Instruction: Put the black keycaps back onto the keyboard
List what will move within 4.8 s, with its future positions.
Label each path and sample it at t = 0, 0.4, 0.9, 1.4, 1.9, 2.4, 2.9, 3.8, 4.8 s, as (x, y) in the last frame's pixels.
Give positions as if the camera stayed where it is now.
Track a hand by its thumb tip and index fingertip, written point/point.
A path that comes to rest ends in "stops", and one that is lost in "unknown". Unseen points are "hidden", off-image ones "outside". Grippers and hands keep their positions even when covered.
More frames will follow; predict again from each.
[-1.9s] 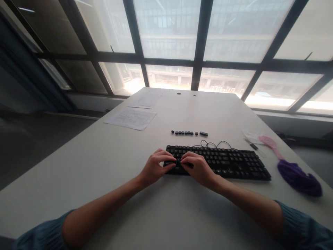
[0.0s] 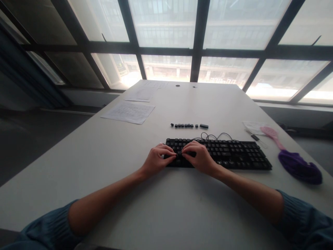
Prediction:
black keycap: (172, 125) (172, 125) (172, 125) (172, 125) (172, 125) (172, 125) (172, 125) (168, 122) (186, 155)
black keycap: (176, 126) (176, 126) (176, 126) (176, 126) (176, 126) (176, 126) (176, 126) (174, 123) (189, 155)
left hand: (176, 156)/(177, 157) (176, 157)/(177, 157) (177, 157)/(176, 162) (177, 157)/(175, 163) (177, 157)/(176, 163) (176, 159)/(173, 165) (170, 136)/(172, 136) (169, 123)/(170, 122) (185, 158)/(187, 155)
right hand: (183, 155)/(181, 157) (183, 154)/(182, 155) (183, 155)/(181, 158) (183, 158)/(181, 162) (182, 158)/(182, 163) (182, 160)/(184, 163) (184, 143)/(182, 144) (175, 123)/(173, 125) (191, 157)/(188, 161)

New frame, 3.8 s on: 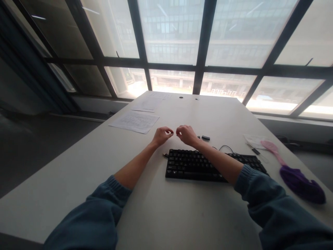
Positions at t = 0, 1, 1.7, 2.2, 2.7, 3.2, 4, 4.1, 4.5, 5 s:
black keycap: (172, 133) (189, 167) (190, 166) (190, 168) hidden hidden hidden hidden hidden hidden
black keycap: (177, 134) (192, 167) (193, 167) (194, 166) (193, 168) hidden hidden hidden hidden hidden
black keycap: (183, 137) (183, 137) (183, 137) (183, 137) (183, 137) (183, 137) (183, 137) (183, 137) (181, 135) (192, 150)
black keycap: (186, 137) (186, 137) (186, 137) (186, 137) (186, 137) (186, 137) (186, 137) (186, 137) (183, 136) (198, 151)
left hand: (173, 134)/(174, 133) (187, 169)/(190, 167) (188, 169)/(190, 164) (189, 170)/(190, 172) (189, 171)/(187, 176) (188, 170)/(187, 175) (180, 139)/(180, 137) (181, 136)/(181, 134) (182, 136)/(183, 136) (191, 151)/(192, 150)
right hand: (178, 135)/(177, 136) (194, 169)/(191, 173) (194, 169)/(193, 173) (195, 167)/(194, 171) (194, 169)/(193, 174) (194, 170)/(194, 175) (194, 140)/(192, 140) (191, 136)/(189, 136) (184, 135)/(183, 137) (198, 151)/(197, 153)

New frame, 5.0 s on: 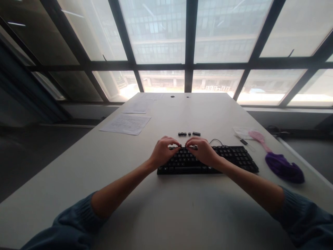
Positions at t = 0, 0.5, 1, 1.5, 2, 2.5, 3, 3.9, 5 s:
black keycap: (181, 147) (188, 163) (189, 163) (189, 163) hidden hidden hidden hidden hidden
black keycap: (186, 147) (190, 162) (191, 163) (191, 163) hidden hidden hidden hidden hidden
black keycap: (180, 134) (180, 134) (180, 134) (180, 134) (180, 134) (180, 134) (178, 134) (194, 158) (197, 162)
black keycap: (182, 134) (182, 134) (182, 134) (182, 134) (182, 134) (182, 134) (181, 134) (198, 159) (199, 162)
left hand: (180, 147)/(181, 146) (187, 165)/(188, 164) (188, 165)/(189, 166) (187, 164)/(189, 165) (187, 165)/(187, 167) (186, 160)/(187, 161) (179, 133)/(180, 131) (194, 159)/(195, 158) (197, 164)/(198, 166)
right hand: (187, 146)/(185, 149) (192, 163)/(190, 168) (192, 164)/(190, 169) (192, 164)/(191, 169) (193, 164)/(193, 170) (192, 164)/(194, 166) (184, 132)/(183, 132) (199, 157)/(198, 160) (201, 163)/(199, 167)

